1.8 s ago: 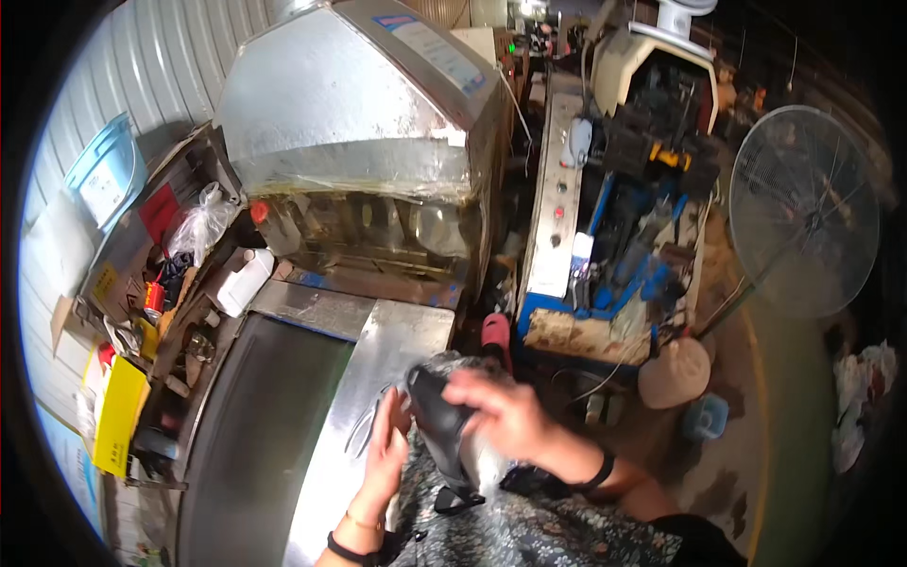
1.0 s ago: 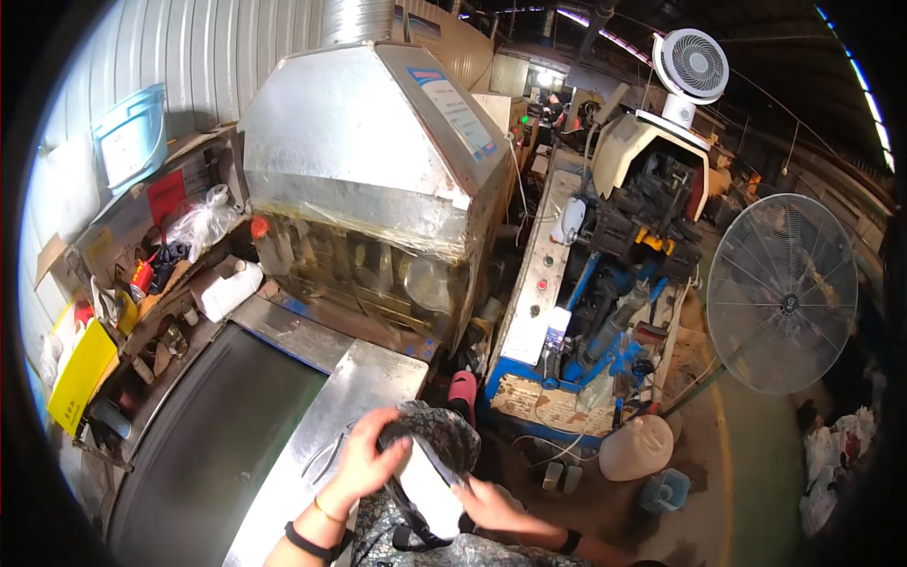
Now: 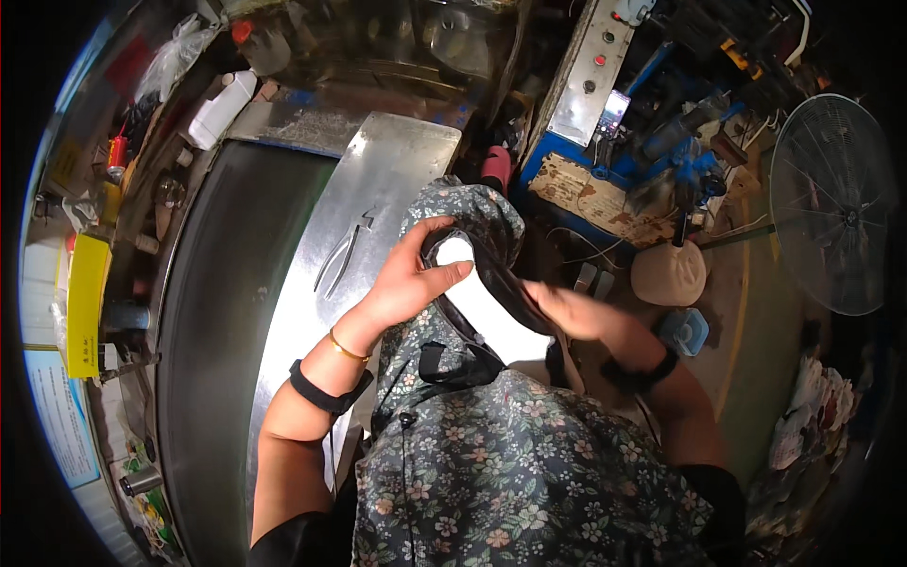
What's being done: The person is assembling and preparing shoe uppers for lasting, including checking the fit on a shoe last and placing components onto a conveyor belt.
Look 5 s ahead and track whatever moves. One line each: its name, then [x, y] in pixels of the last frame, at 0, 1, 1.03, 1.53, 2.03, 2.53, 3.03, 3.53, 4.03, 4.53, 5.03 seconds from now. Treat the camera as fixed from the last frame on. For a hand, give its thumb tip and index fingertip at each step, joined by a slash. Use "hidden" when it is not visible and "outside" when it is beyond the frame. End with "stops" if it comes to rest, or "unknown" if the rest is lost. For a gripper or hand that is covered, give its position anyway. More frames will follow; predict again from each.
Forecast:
black shoe upper on last with white insole: [490, 306] [417, 296] [414, 298] [431, 307] [425, 298] [487, 266] [495, 304] [413, 81] [393, 80] stops
left hand: [468, 267]/[455, 223] [406, 305]/[374, 263] [403, 303]/[374, 262] [411, 233]/[411, 207] [433, 260]/[414, 202] [515, 332]/[479, 224] [398, 230]/[376, 209] [400, 232]/[382, 212] [389, 234]/[372, 212] [446, 335]/[447, 289] [249, 402]/[223, 405]
right hand: [524, 285]/[501, 278] [438, 316]/[464, 257] [437, 318]/[463, 256] [442, 216]/[421, 196] [438, 241]/[413, 213] [524, 240]/[488, 193] [583, 284]/[556, 277] [412, 105]/[425, 82] [422, 317]/[406, 294] [415, 324]/[390, 293] [437, 321]/[416, 300]

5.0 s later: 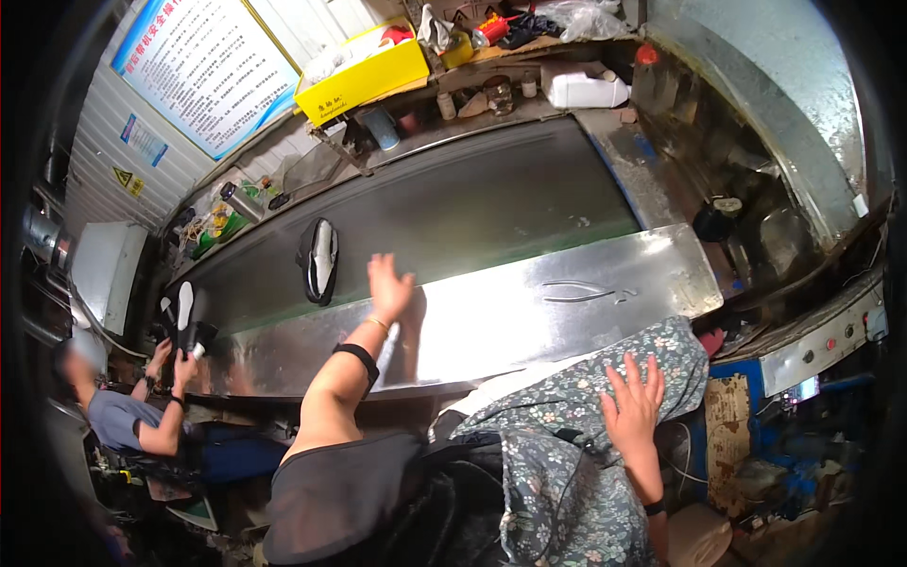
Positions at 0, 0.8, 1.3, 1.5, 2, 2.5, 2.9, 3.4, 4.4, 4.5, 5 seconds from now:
black shoe upper on last with white insole: [320, 261] [365, 237] [672, 376] [630, 429] [657, 412] [671, 403] [674, 408] [654, 416] [651, 390] [651, 397] [644, 395]
left hand: [409, 278]/[389, 256] [372, 250]/[373, 255] [570, 425]/[613, 340] [638, 428]/[692, 355] [672, 379]/[693, 352] [655, 414]/[700, 334] [667, 410]/[708, 341] [689, 392]/[705, 348] [669, 353]/[667, 334] [628, 397]/[636, 346] [702, 314]/[708, 337]
right hand: [604, 397]/[611, 371] [609, 389]/[616, 369] [750, 357]/[762, 332] [666, 397]/[692, 375] [677, 387]/[697, 361] [673, 390]/[696, 347] [667, 406]/[706, 372] [669, 417]/[663, 398] [647, 401]/[684, 388] [648, 408]/[686, 393] [647, 422]/[674, 399]

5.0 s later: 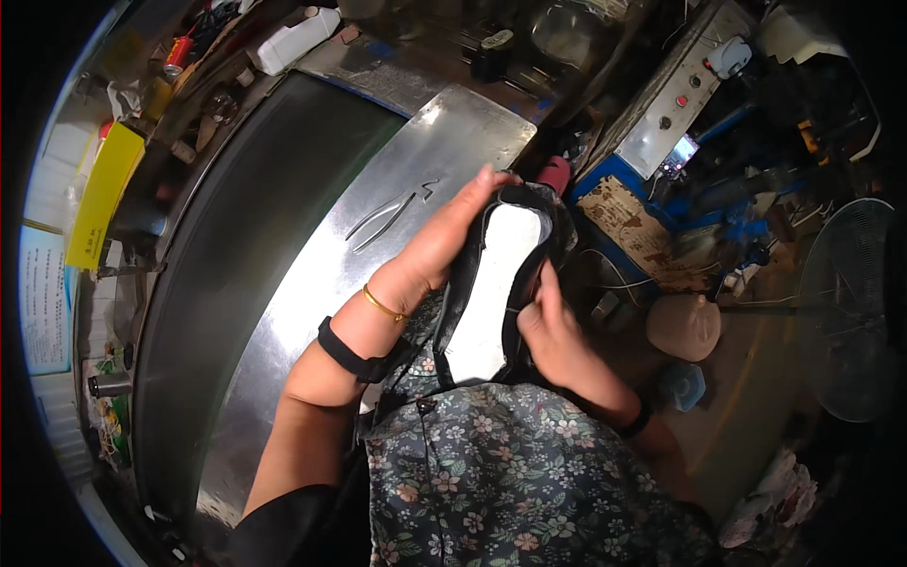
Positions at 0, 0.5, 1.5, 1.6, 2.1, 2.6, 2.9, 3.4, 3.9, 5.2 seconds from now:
black shoe upper on last with white insole: [495, 286] [506, 276] [596, 354] [561, 365] [506, 145] [453, 45] stops
left hand: [487, 168]/[521, 184] [536, 224]/[539, 195] [576, 411]/[626, 346] [582, 283]/[593, 246] [467, 206]/[454, 180] [473, 207]/[460, 180] [470, 204]/[460, 177] [457, 200]/[454, 174] [439, 200]/[439, 175] [443, 199]/[446, 175]
right hand: [521, 307]/[537, 262] [544, 205]/[521, 192] [646, 314]/[602, 287] [656, 358]/[627, 342] [588, 134]/[556, 129] [440, 95]/[446, 76] [586, 185]/[583, 178] [701, 276]/[729, 282] [698, 273]/[697, 280] [702, 273]/[706, 281]

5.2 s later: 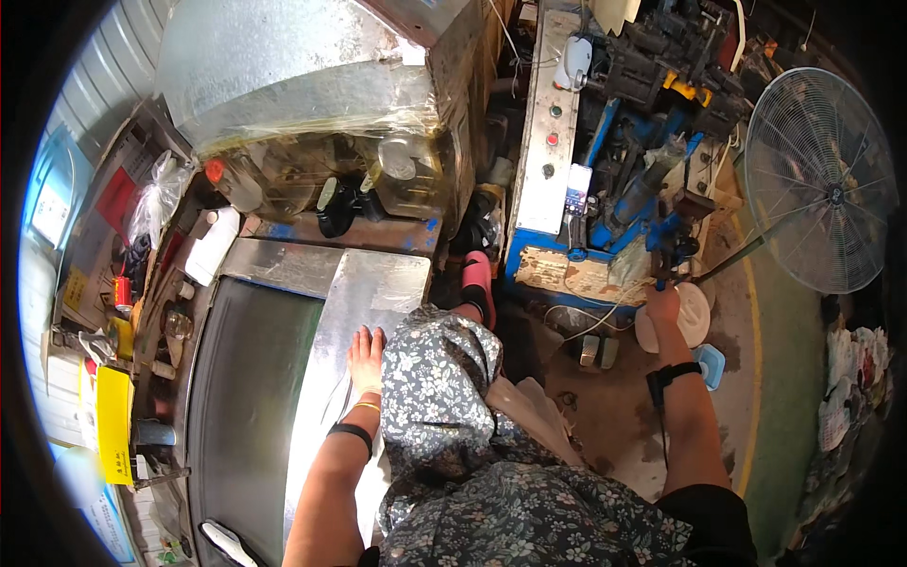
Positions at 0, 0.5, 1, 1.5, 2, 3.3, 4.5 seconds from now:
black shoe upper on last with white insole: [225, 543] [225, 543] [225, 543] [212, 527] [207, 476] [448, 436] [417, 446]
left hand: [383, 352]/[377, 329] [388, 351]/[378, 334] [255, 519]/[234, 525] [243, 528]/[253, 546] [250, 481]/[265, 469] [433, 369]/[411, 328] [395, 389]/[381, 370]
right hand: [647, 286]/[655, 288] [645, 279]/[659, 283] [661, 282]/[670, 269] [669, 266]/[666, 269] [606, 283]/[609, 260] [497, 391]/[483, 380] [437, 420]/[455, 367]

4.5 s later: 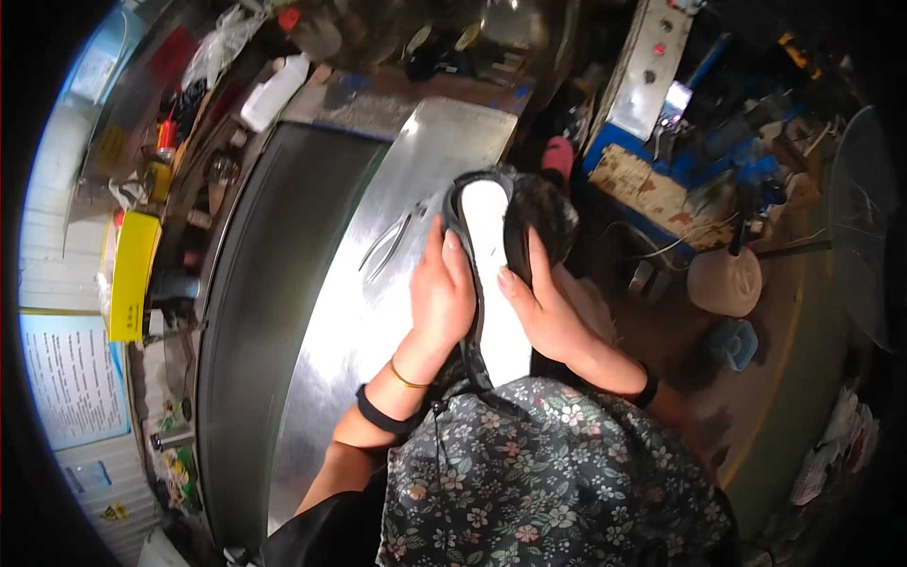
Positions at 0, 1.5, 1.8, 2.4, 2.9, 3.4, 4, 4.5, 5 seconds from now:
black shoe upper on last with white insole: [490, 281] [477, 301] [488, 307] [384, 313] [291, 247] [367, 68] [388, 51] stops
left hand: [461, 229]/[446, 210] [485, 275]/[473, 202] [489, 314]/[474, 198] [312, 239]/[367, 225] [244, 241]/[233, 203] [374, 83]/[342, 63] [258, 197]/[254, 192] [256, 452]/[253, 455] [250, 438]/[255, 451]
right hand: [501, 275]/[532, 222] [487, 239]/[465, 214] [493, 270]/[470, 209] [376, 361]/[344, 309] [444, 241]/[439, 235] [446, 268]/[430, 254] [450, 275]/[432, 261] [445, 243]/[437, 237] [448, 243]/[435, 233]

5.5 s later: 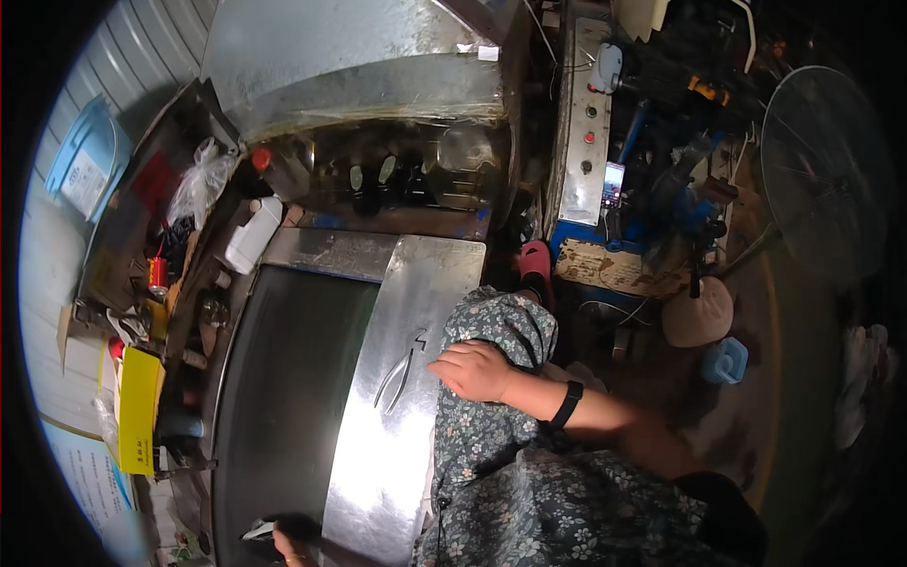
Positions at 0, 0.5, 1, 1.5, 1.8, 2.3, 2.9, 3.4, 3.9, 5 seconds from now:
black shoe upper on last with white insole: [276, 532] [417, 392] [514, 416] [515, 404] [509, 400] [504, 411] [505, 406] [516, 392] [525, 378] [508, 389]
left hand: [297, 533]/[305, 527] [419, 479]/[408, 439] [497, 403]/[468, 338] [511, 389]/[474, 329] [503, 388]/[469, 327] [494, 391]/[453, 332] [498, 374]/[461, 330] [508, 357]/[479, 323] [515, 341]/[480, 311] [453, 370]/[459, 336]
right hand: [445, 377]/[434, 369] [441, 315]/[446, 278] [494, 388]/[487, 345] [506, 372]/[505, 329] [501, 365]/[502, 333] [478, 377]/[472, 348] [527, 396]/[523, 363] [532, 364]/[515, 377] [535, 361]/[532, 330] [527, 398]/[537, 350]

